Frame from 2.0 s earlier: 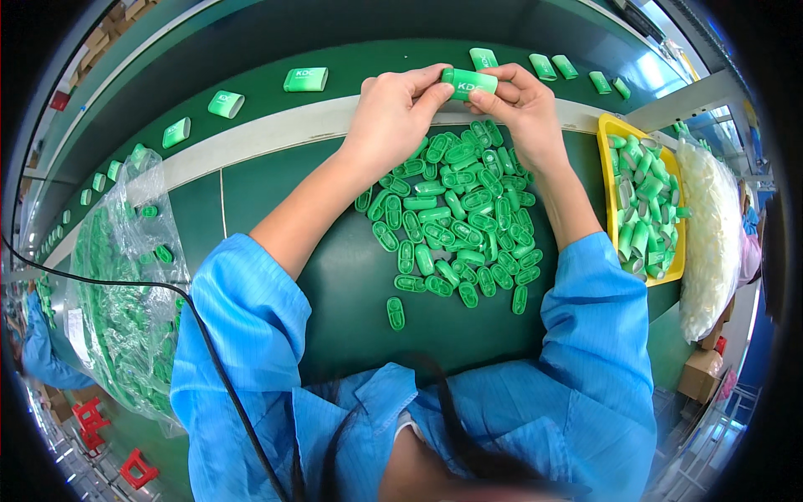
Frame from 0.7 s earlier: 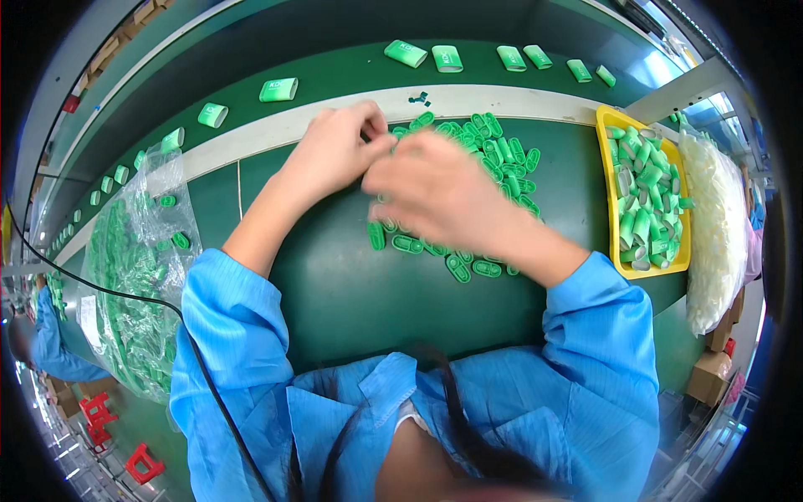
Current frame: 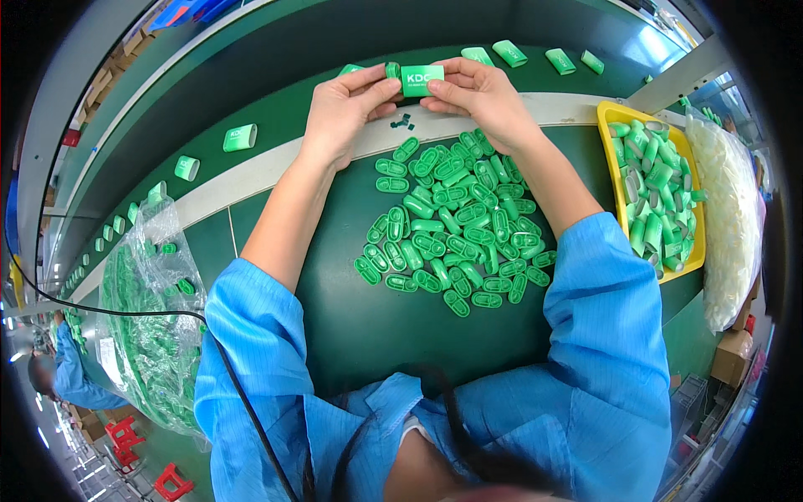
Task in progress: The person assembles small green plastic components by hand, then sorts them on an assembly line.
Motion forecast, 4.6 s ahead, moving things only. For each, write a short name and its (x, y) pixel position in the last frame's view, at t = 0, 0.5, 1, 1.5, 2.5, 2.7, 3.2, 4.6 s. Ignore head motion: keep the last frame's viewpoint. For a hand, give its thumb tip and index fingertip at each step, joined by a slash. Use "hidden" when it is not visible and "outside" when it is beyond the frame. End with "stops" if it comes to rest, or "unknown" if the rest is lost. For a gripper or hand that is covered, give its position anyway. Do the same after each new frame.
green KDC plastic shell: (422, 80) (425, 88) (425, 88) (401, 78) (350, 84) stops
green KDC plastic shell: (477, 56) (477, 56) (477, 56) (427, 68) (416, 90) (418, 94) (411, 102) (261, 142)
green KDC plastic shell: (509, 53) (509, 53) (509, 53) (509, 53) (509, 53) (509, 53) (509, 53) (429, 88)
green oval plastic cap: (405, 149) (405, 149) (405, 149) (405, 149) (395, 86) (395, 82) (401, 92) hidden
left hand: (395, 84)/(391, 70) (404, 99)/(398, 78) (404, 94)/(403, 75) (394, 75)/(384, 69) (407, 98)/(412, 93) (402, 94)/(405, 86) (410, 106)/(399, 94) (412, 111)/(405, 101)
right hand: (434, 84)/(428, 74) (434, 97)/(431, 78) (437, 95)/(434, 75) (429, 59)/(434, 38) (428, 92)/(433, 70) (430, 94)/(430, 77) (431, 101)/(428, 81) (432, 91)/(430, 76)

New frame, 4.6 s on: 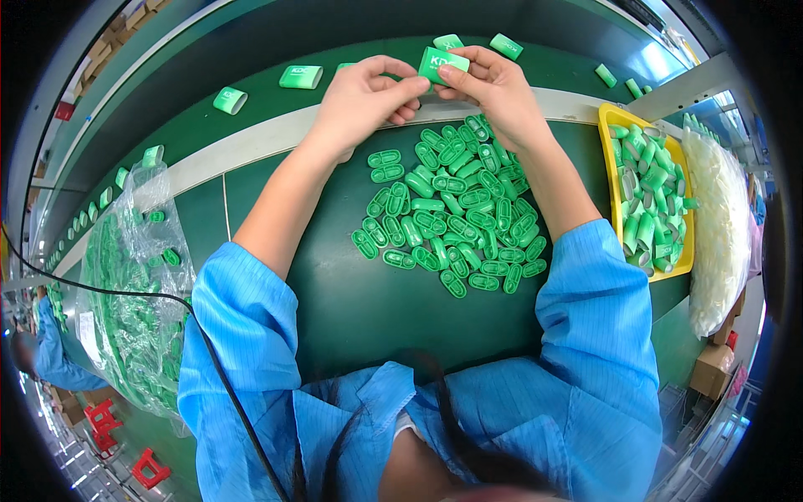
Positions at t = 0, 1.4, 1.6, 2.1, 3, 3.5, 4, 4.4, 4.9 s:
green KDC plastic shell: (443, 65) (397, 62) (375, 70) (351, 77) (562, 120) (643, 163) hidden hidden hidden
green KDC plastic shell: (448, 43) (448, 43) (393, 48) (416, 83) (670, 156) hidden hidden hidden hidden
green oval plastic cap: (384, 158) (384, 158) (384, 158) (390, 129) (348, 70) (485, 96) (609, 154) (361, 59) (407, 58)
left hand: (421, 89)/(413, 80) (379, 66)/(381, 70) (358, 71)/(350, 63) (382, 143)/(382, 120) (373, 78)/(357, 61) (638, 150)/(629, 133) (595, 148)/(599, 133) (357, 60)/(367, 45) (413, 67)/(408, 55)
right hand: (442, 71)/(440, 58) (408, 45)/(415, 33) (402, 39)/(405, 23) (429, 80)/(419, 65) (664, 151)/(675, 142) (686, 195)/(691, 184) (656, 191)/(668, 174) (439, 37)/(436, 20) (481, 54)/(486, 37)

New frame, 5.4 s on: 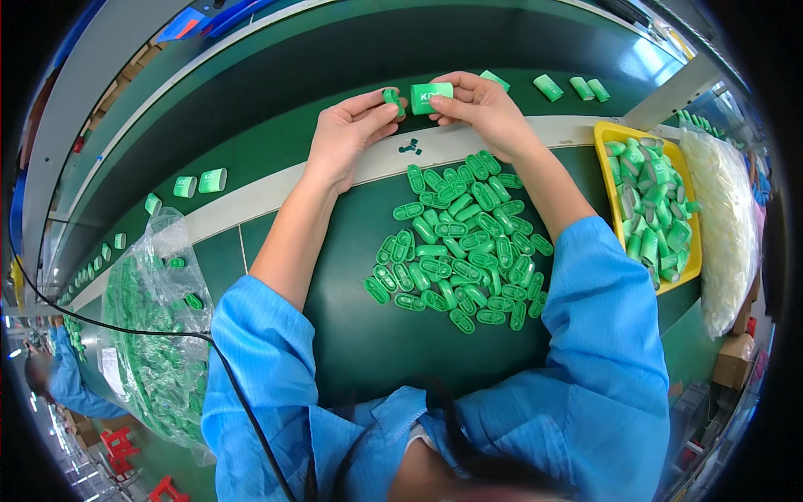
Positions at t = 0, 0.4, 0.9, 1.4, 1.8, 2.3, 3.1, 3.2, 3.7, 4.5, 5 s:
green KDC plastic shell: (432, 98) (427, 107) (418, 114) (401, 102) (374, 106) stops
green KDC plastic shell: (494, 82) (494, 82) (494, 82) (494, 82) (440, 90) (442, 114) (427, 118) (425, 118) (405, 101) (362, 108) (362, 108)
green KDC plastic shell: (547, 87) (547, 87) (547, 87) (547, 87) (547, 87) (547, 87) (547, 87) (547, 87) (504, 94) (438, 112) (427, 122)
green oval plastic cap: hidden (416, 175) (416, 175) (416, 175) (418, 173) (413, 119) (411, 112) (411, 111) (389, 97) hidden hidden
green oval plastic cap: hidden hidden hidden hidden hidden (436, 176) (436, 176) (436, 176) (436, 176) (408, 112) (410, 110)
left hand: (397, 105)/(397, 94) (404, 115)/(398, 96) (409, 120)/(406, 102) (389, 104)/(382, 100) (428, 173)/(416, 163) (417, 120)/(414, 103) (415, 122)/(413, 104) (415, 123)/(412, 104) (395, 108)/(393, 92) (413, 125)/(413, 109) (412, 125)/(404, 97)
right hand: (435, 101)/(431, 91) (432, 112)/(427, 95) (432, 119)/(428, 98) (438, 80)/(445, 61) (444, 96)/(443, 65) (439, 116)/(436, 103) (437, 124)/(436, 102) (436, 123)/(436, 102) (418, 100)/(424, 82) (442, 108)/(439, 99) (436, 121)/(431, 104)

